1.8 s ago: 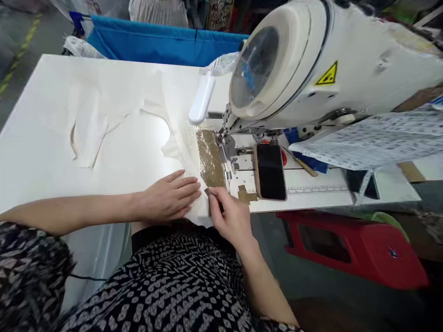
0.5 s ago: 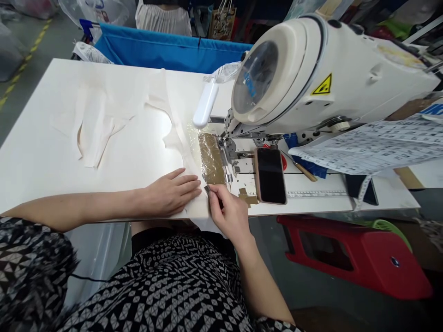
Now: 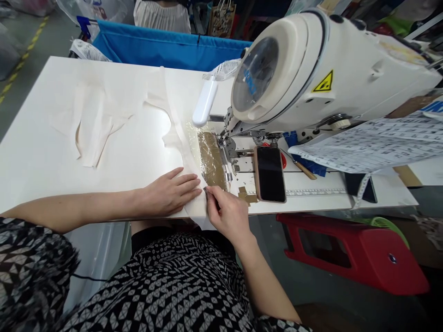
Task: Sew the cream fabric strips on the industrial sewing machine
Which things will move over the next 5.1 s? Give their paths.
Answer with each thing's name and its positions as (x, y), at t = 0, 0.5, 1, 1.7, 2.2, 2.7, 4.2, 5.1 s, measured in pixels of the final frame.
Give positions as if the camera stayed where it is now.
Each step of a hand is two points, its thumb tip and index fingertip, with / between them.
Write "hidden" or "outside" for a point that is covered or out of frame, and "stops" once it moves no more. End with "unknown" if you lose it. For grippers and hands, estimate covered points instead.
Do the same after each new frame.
small dark metal scraper: (206, 190) (206, 192) (205, 189) (213, 199) (203, 184) (219, 192) (208, 193) (208, 196)
cream fabric piece with scalloped edge: (184, 148) (183, 146) (182, 146) (184, 144) (183, 144) (183, 146) (176, 147) (175, 146)
left hand: (186, 201)/(201, 191) (187, 196)/(199, 186) (187, 205)/(200, 192) (186, 192)/(199, 185) (185, 198)/(199, 188) (186, 204)/(201, 191) (192, 209)/(203, 196) (193, 207)/(202, 196)
right hand: (212, 195)/(206, 194) (212, 196)/(206, 194) (209, 192)/(203, 190) (220, 204)/(213, 203) (208, 187)/(203, 185) (225, 197)/(219, 191) (214, 198)/(208, 195) (215, 202)/(207, 199)

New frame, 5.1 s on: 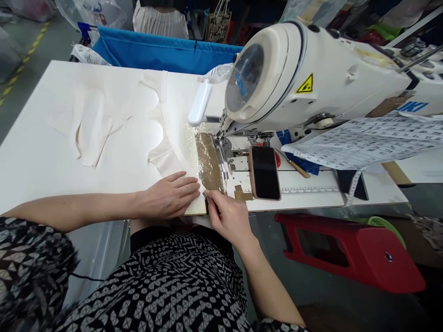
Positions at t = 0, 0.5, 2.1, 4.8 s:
small dark metal scraper: (205, 194) (202, 192) (219, 201) hidden
left hand: (191, 205)/(200, 194) (189, 208)/(201, 198) (172, 138)/(168, 139) (101, 172)/(98, 171)
right hand: (211, 199)/(205, 197) (209, 195)/(201, 193) (224, 206)/(220, 203) (199, 223)/(191, 223)

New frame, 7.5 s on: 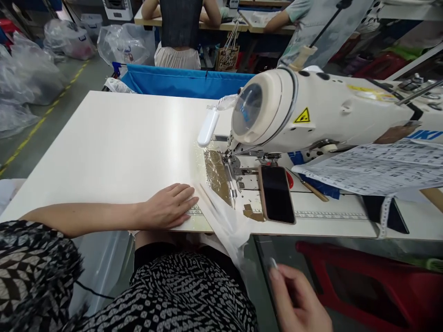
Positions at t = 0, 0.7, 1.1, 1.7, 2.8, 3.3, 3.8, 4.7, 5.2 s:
small dark metal scraper: (272, 263) (190, 182) (191, 185) (195, 188) (203, 196) (202, 201) (208, 206) (211, 209) (198, 199)
cream fabric piece with curved band: (225, 221) (208, 224) (210, 228) (210, 230) (208, 189) (210, 192) (209, 197) (206, 205) (204, 193)
right hand: (261, 261)/(260, 258) (195, 185)/(190, 183) (196, 189)/(192, 189) (199, 192)/(195, 190) (206, 201)/(202, 197) (206, 206)/(201, 203) (213, 210)/(207, 206) (216, 216)/(212, 208) (202, 201)/(198, 199)

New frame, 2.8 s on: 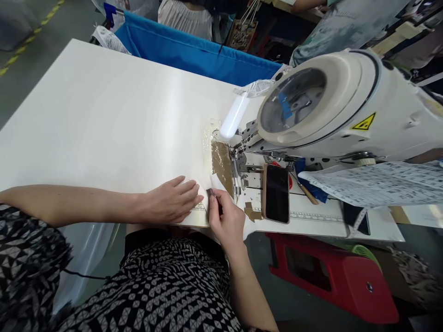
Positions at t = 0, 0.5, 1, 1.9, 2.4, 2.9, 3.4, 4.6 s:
small dark metal scraper: (209, 192) (207, 196) (214, 202) (219, 207) (204, 194) (225, 212) (210, 202) (207, 196)
cream fabric piece with curved band: (216, 184) (217, 188) (215, 193) (212, 201) (211, 188) (210, 201) (210, 192) (202, 182)
left hand: (191, 211)/(202, 197) (191, 211)/(201, 197) (192, 213)/(202, 203) (188, 203)/(195, 194) (188, 214)/(200, 197) (191, 213)/(200, 201) (192, 220)/(205, 207) (190, 213)/(201, 200)
right hand: (213, 197)/(208, 192) (213, 202)/(206, 198) (219, 208)/(213, 203) (224, 215)/(220, 206) (209, 197)/(203, 193) (226, 217)/(222, 212) (216, 208)/(210, 204) (214, 202)/(206, 198)

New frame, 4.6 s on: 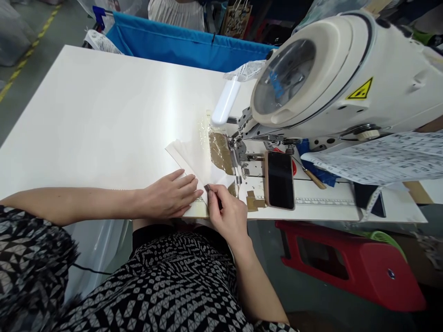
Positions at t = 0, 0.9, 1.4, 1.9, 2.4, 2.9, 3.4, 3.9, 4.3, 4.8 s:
small dark metal scraper: (207, 187) (210, 192) (216, 206) (211, 189) (205, 187) (214, 197) (214, 203) (208, 192) (208, 189) (221, 201)
cream fabric piece with curved band: (201, 173) (203, 175) (206, 180) (199, 168) (198, 167) (200, 169) (200, 171) (193, 158) (193, 160) (193, 164)
left hand: (191, 205)/(201, 192) (192, 211)/(205, 198) (192, 211)/(205, 198) (190, 203)/(199, 190) (192, 205)/(201, 192) (193, 210)/(206, 199) (193, 212)/(207, 202) (193, 201)/(203, 189) (191, 209)/(203, 195) (192, 208)/(203, 194)
right hand: (214, 192)/(207, 189) (216, 198)/(210, 194) (223, 210)/(216, 209) (217, 195)/(210, 190) (212, 193)/(205, 190) (220, 203)/(214, 199) (221, 210)/(214, 207) (214, 198)/(207, 194) (213, 193)/(207, 191) (227, 207)/(222, 204)

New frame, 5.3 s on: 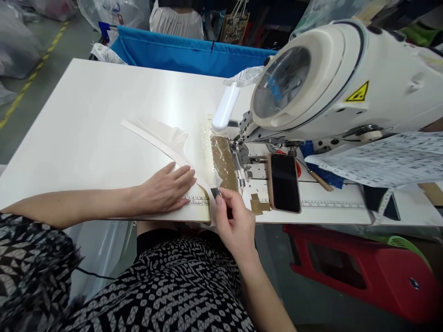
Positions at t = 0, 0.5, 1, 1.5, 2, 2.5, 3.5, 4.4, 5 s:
small dark metal scraper: (215, 192) (198, 171) (206, 184) (204, 179) (204, 183) (211, 187) (214, 197) (221, 213) (196, 170)
cream fabric piece with curved band: (180, 155) (180, 157) (181, 158) (183, 158) (183, 160) (186, 161) (186, 163) (178, 154) (175, 156)
left hand: (190, 199)/(195, 181) (191, 206)/(197, 185) (191, 206)/(198, 185) (193, 211)/(202, 192) (192, 216)/(202, 193) (194, 215)/(206, 198) (195, 215)/(205, 203) (189, 195)/(190, 180) (187, 206)/(194, 181)
right hand: (219, 197)/(214, 191) (203, 175)/(198, 173) (210, 187)/(206, 189) (208, 183)/(204, 181) (210, 187)/(205, 188) (216, 191)/(210, 188) (219, 202)/(214, 200) (223, 222)/(219, 214) (202, 174)/(196, 171)

